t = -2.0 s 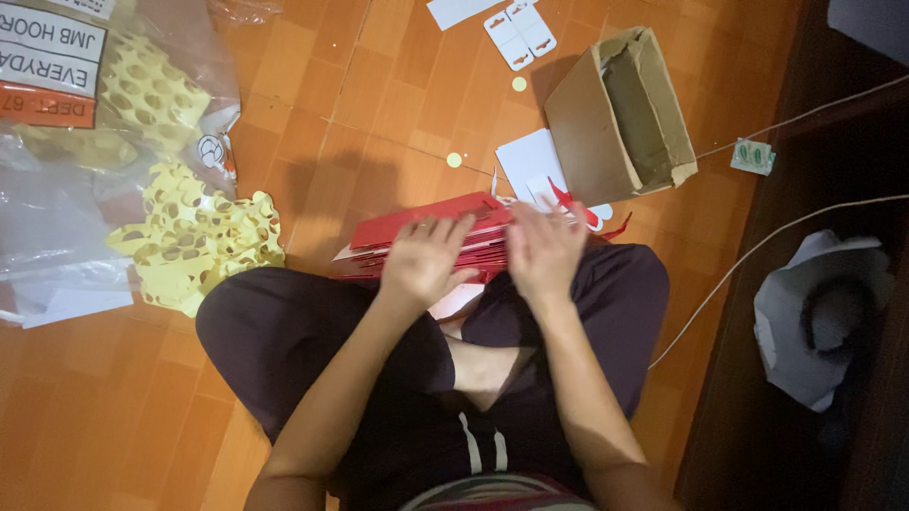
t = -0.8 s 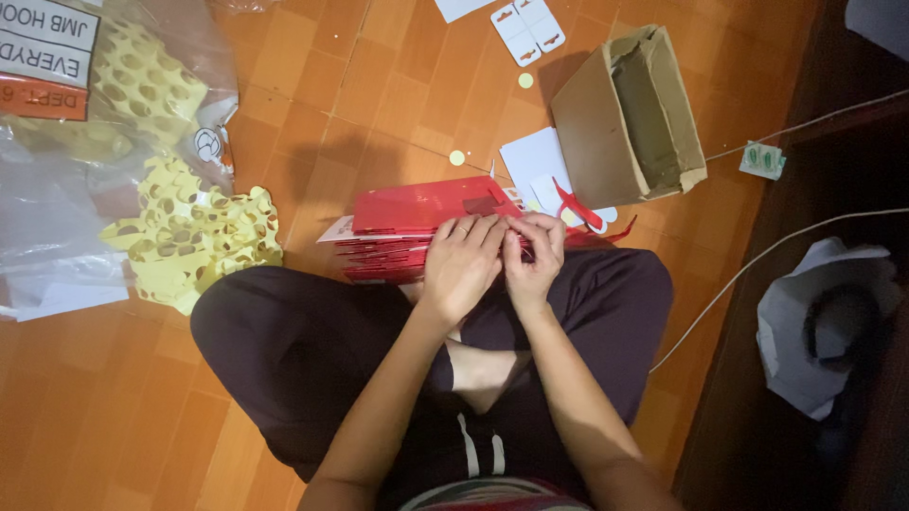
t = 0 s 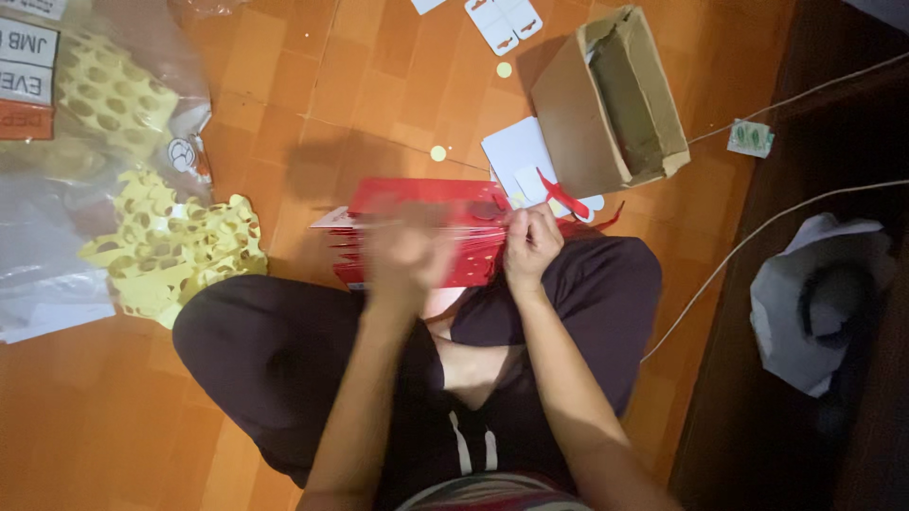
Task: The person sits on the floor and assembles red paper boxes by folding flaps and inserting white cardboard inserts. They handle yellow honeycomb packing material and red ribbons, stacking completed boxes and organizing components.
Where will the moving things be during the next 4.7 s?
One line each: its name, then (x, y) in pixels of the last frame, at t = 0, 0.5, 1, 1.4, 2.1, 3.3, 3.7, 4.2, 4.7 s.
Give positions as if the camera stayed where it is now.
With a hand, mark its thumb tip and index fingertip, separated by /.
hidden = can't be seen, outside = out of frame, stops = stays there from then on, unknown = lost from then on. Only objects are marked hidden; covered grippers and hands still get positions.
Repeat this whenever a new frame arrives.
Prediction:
stack of red paper gift bags: (457, 234) (438, 229) (443, 227) (445, 222) (433, 217) (468, 237) (469, 239) (491, 203) (502, 184)
left hand: (450, 236)/(447, 212) (335, 212)/(346, 191) (353, 197)/(378, 203) (351, 182)/(372, 201) (489, 223)/(458, 174) (477, 256)/(468, 223) (471, 241)/(464, 219) (466, 231)/(448, 208) (456, 222)/(452, 210)
right hand: (521, 209)/(516, 223) (534, 219)/(547, 196) (547, 186)/(537, 178) (540, 176)/(528, 177) (512, 183)/(510, 186) (486, 246)/(492, 223) (483, 243)/(482, 199) (564, 219)/(632, 189) (544, 208)/(576, 170)

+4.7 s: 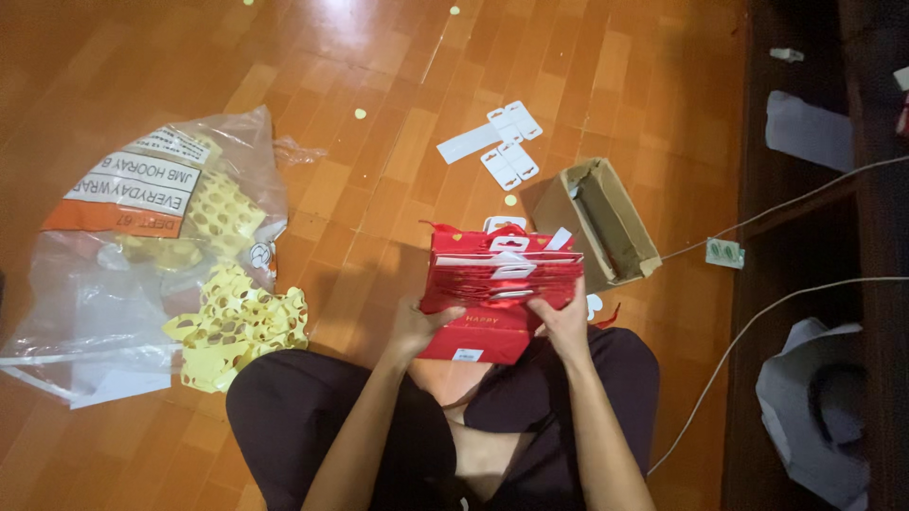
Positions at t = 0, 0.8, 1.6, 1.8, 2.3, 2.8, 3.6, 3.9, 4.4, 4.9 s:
stack of red paper gift bags: (497, 284) (470, 294) (466, 288) (460, 285) (466, 277) (476, 285) (448, 310) (451, 309) (432, 307) (429, 307)
left hand: (459, 314)/(457, 304) (442, 324)/(438, 289) (444, 333)/(442, 296) (442, 336)/(441, 297) (441, 336)/(433, 292) (445, 326)/(440, 297) (462, 264)/(447, 241) (457, 291)/(451, 256) (483, 302)/(460, 264) (483, 306)/(462, 271)
right hand: (533, 303)/(558, 274) (498, 313)/(545, 254) (457, 328)/(489, 259) (453, 326)/(496, 256) (432, 351)/(438, 286) (506, 321)/(562, 262) (478, 342)/(468, 335) (478, 338)/(466, 341) (509, 291)/(550, 274) (465, 215)/(483, 186)

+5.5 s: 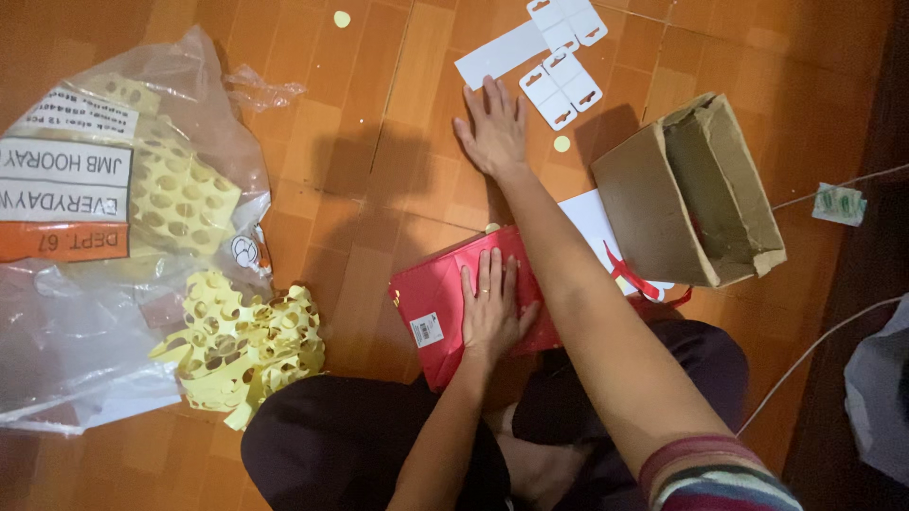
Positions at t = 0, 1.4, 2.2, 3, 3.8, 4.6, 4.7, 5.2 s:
long backing strip with white hang tabs: (531, 40) (516, 67) (483, 282) (500, 301) (485, 304) stops
left hand: (536, 305)/(509, 256) (535, 306)/(507, 258) (493, 286)/(495, 270) (493, 286)/(494, 286) (472, 280)/(473, 269) stops
right hand: (457, 122)/(470, 87) (486, 126)/(487, 125) (522, 348)/(518, 343) (598, 288)/(582, 299) (556, 325)/(559, 292) (547, 325)/(555, 296) (553, 320)/(555, 294) (554, 320)/(559, 295)

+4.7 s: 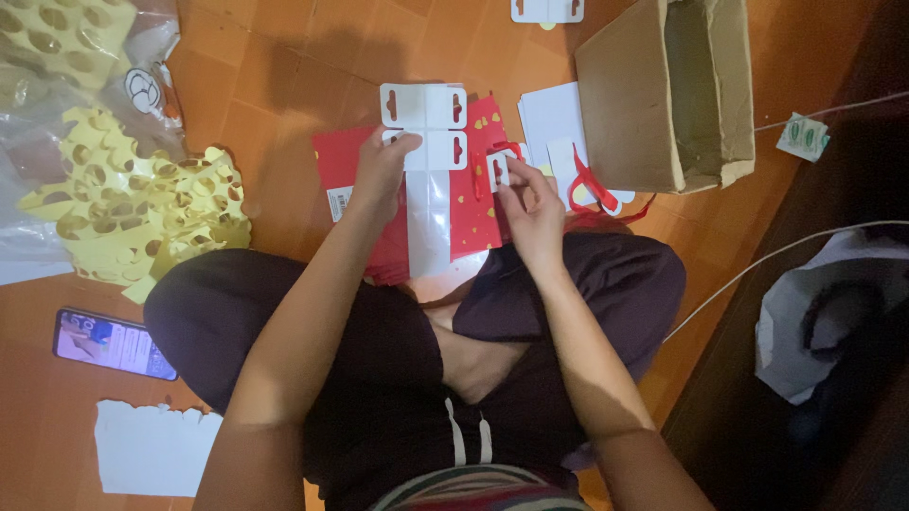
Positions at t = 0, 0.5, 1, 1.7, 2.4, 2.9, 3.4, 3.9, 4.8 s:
small bunch of red paper gift bags: hidden hidden (349, 179) (370, 178) (372, 177) (374, 174) (374, 171) (377, 172) (383, 182)
long backing strip with white hang tabs: (428, 168) (428, 169) (410, 170) (412, 117) (413, 123) (418, 125) stops
left hand: (417, 141)/(413, 124) (417, 138)/(420, 122) (401, 131)/(400, 113) (469, 173)/(460, 120) (478, 213)/(452, 129) (470, 216)/(455, 137) (496, 218)/(466, 167) (496, 212)/(485, 163) (477, 203)/(468, 154)
right hand: (503, 189)/(509, 161) (503, 191)/(513, 163) (469, 221)/(482, 178) (519, 182)/(520, 163) (506, 205)/(484, 190) (489, 203)/(489, 195) (497, 214)/(500, 203) (510, 204)/(517, 202) (534, 177)/(534, 183)

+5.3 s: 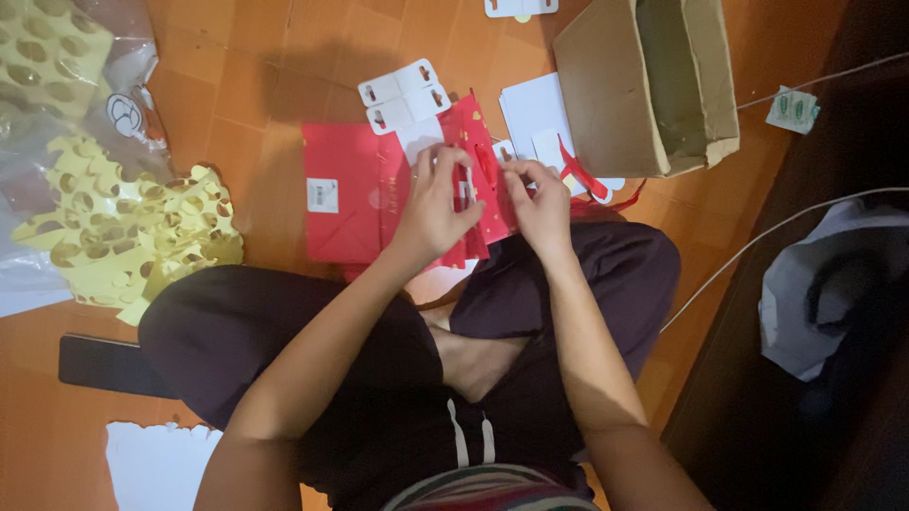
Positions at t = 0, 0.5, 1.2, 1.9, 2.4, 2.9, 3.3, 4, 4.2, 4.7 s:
stack of red paper gift bags: (476, 199) (476, 199) (476, 199) (476, 199) (476, 199) (425, 202) (421, 201) (392, 187) stops
small bunch of red paper gift bags: (376, 192) (382, 196) (424, 160) (365, 21) stops
long backing strip with white hang tabs: (416, 131) (428, 140) (319, 108) (399, 157) (383, 170) (398, 175) (395, 180) (408, 176) (406, 156) (450, 191)
left hand: (480, 207)/(464, 160) (449, 176)/(441, 123) (240, 70)/(221, 42) (381, 107)/(383, 88) (404, 185)/(388, 172) (447, 172)/(426, 165) (451, 179)/(418, 167) (466, 216)/(436, 170) (453, 185)/(429, 178) (489, 194)/(476, 140)
right hand: (508, 174)/(507, 166) (467, 198)/(493, 173) (509, 168)/(523, 174) (503, 48)/(500, 35) (500, 190)/(512, 161) (464, 212)/(466, 183) (453, 215)/(454, 194) (392, 138)/(368, 96) (411, 122)/(415, 105) (508, 171)/(507, 147)

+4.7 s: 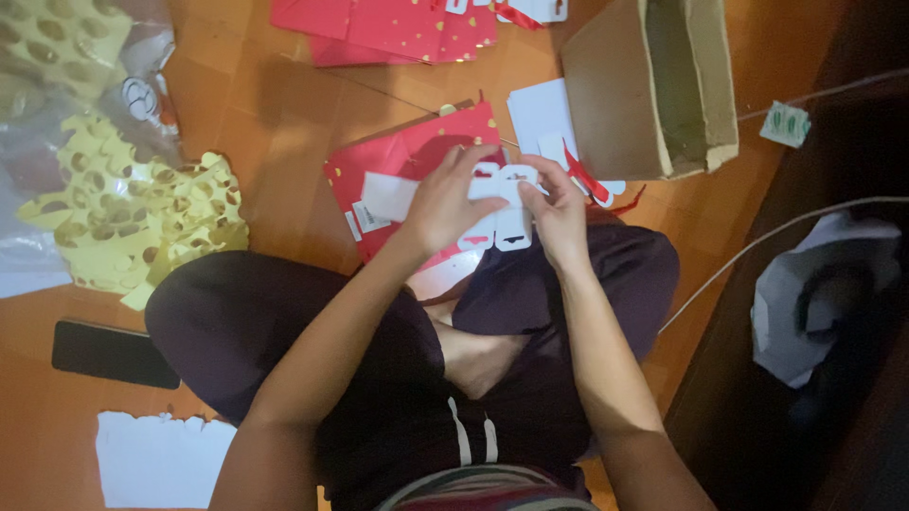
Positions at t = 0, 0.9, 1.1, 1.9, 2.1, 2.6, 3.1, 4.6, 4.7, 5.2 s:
stack of red paper gift bags: (415, 185) (415, 185) (415, 185) (415, 185) (415, 185) (415, 185) (415, 185) (402, 203) stops
long backing strip with white hang tabs: (462, 202) (453, 179) (463, 155) (484, 153) (492, 151) (503, 153) (418, 155) (436, 158) stops
single white hang tab: hidden hidden hidden (511, 171) (518, 179) (518, 191) (501, 197) (497, 187) stops
left hand: (500, 206)/(489, 153) (475, 190)/(487, 141) (500, 226)/(473, 148) (486, 173)/(487, 174) (492, 178)/(500, 177) (487, 182)/(488, 181) (419, 183)/(396, 138) (467, 195)/(457, 190) stops
right hand: (519, 184)/(519, 161) (492, 176)/(501, 164) (495, 167)/(496, 171) (527, 160)/(513, 165) (529, 165)/(514, 165) (547, 175)/(531, 177) (515, 185)/(515, 195) (508, 176)/(511, 184) stops

